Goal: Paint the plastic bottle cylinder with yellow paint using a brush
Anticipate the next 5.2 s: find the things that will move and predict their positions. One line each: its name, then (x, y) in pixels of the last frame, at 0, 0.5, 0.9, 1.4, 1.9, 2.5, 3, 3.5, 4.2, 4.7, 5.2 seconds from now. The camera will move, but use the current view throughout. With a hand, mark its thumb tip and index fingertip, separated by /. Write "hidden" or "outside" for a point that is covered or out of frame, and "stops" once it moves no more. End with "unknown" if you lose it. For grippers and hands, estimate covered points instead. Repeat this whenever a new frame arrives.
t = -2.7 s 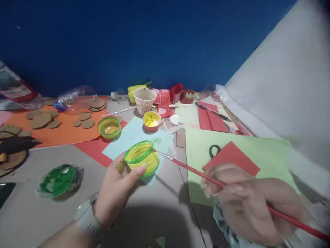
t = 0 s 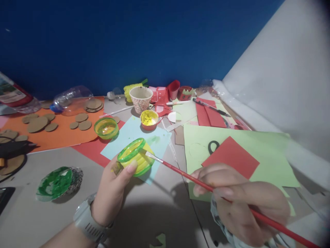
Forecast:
yellow plastic cylinder with green rims: (136, 157) (136, 157) (135, 161) (135, 167) (135, 168) (137, 166) (137, 166) (136, 163) stops
red-handled paintbrush: hidden (225, 187) (229, 174) (240, 182) (237, 179) (234, 188) (238, 181) (234, 191) (235, 189) (234, 188) (236, 183)
left hand: (139, 158)/(142, 166) (139, 158)/(142, 166) (126, 162)/(136, 150) (120, 173)/(131, 157) (119, 176)/(129, 160) (124, 172)/(133, 156) (125, 171)/(136, 160) (127, 168)/(135, 149) (128, 166)/(133, 153) (127, 165)/(134, 147) (125, 167)/(132, 149)

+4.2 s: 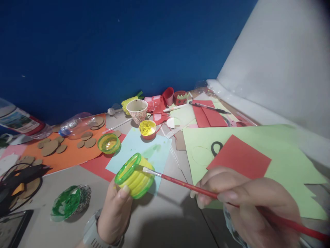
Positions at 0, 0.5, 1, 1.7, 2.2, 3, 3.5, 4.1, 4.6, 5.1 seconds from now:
red-handled paintbrush: (223, 199) (224, 197) (226, 192) (226, 187) stops
left hand: (127, 182)/(132, 168) (127, 181)/(133, 161) (124, 183)/(130, 163) (121, 178)/(129, 160) (122, 178)/(129, 163) (123, 178)/(129, 163) (123, 179)/(130, 164) (121, 179)/(129, 164) (120, 179)/(129, 162) (121, 178)/(129, 161)
right hand: (238, 197)/(230, 203) (234, 197)/(224, 197) (232, 192)/(222, 190) (221, 177)/(220, 186) (219, 176)/(216, 184) (219, 178)/(218, 185) (217, 177)/(217, 185) (216, 176)/(214, 183) (216, 175)/(215, 183) (214, 175)/(211, 184)

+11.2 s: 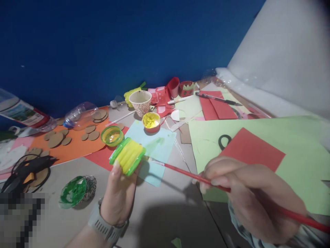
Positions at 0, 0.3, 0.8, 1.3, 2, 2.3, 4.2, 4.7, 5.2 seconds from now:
yellow plastic cylinder with green rims: (128, 156) (128, 157) (128, 158) (138, 168) (159, 191) (161, 190) (143, 164) stops
red-handled paintbrush: (227, 189) (227, 190) (229, 181) (241, 167) (210, 186) (209, 186) (236, 192) (232, 197) (234, 205)
left hand: (116, 158)/(125, 144) (116, 158)/(124, 145) (114, 158)/(123, 144) (125, 173)/(133, 153) (157, 219)/(160, 170) (161, 221)/(162, 168) (150, 168)/(144, 153) (154, 167)/(147, 157) (152, 168)/(146, 156)
right hand: (227, 184)/(223, 188) (227, 182)/(222, 187) (223, 173)/(219, 178) (213, 164)/(198, 162) (188, 187)/(184, 189) (189, 189)/(184, 191) (255, 204)/(239, 198) (225, 192)/(224, 206) (228, 195)/(224, 203)

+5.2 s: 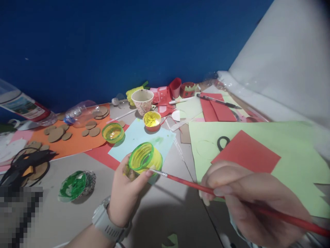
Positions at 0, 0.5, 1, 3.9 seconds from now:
yellow plastic cylinder with green rims: (146, 161) (144, 161) (144, 162) (137, 152)
red-handled paintbrush: (232, 198) (232, 190) (235, 179) (195, 218)
left hand: (153, 164)/(147, 153) (149, 163)/(145, 151) (144, 165)/(144, 150) (137, 149)/(141, 139)
right hand: (226, 190)/(222, 197) (226, 180)/(224, 195) (222, 169)/(228, 177) (187, 215)/(181, 218)

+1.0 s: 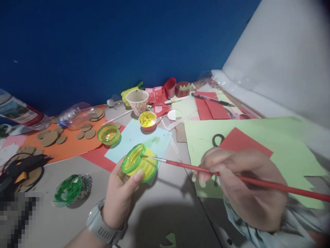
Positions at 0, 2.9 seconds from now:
yellow plastic cylinder with green rims: (140, 163) (132, 153)
red-handled paintbrush: (226, 176) (191, 216)
left hand: (139, 166)/(140, 151) (132, 151)/(137, 140)
right hand: (215, 167)/(219, 175) (184, 214)/(177, 217)

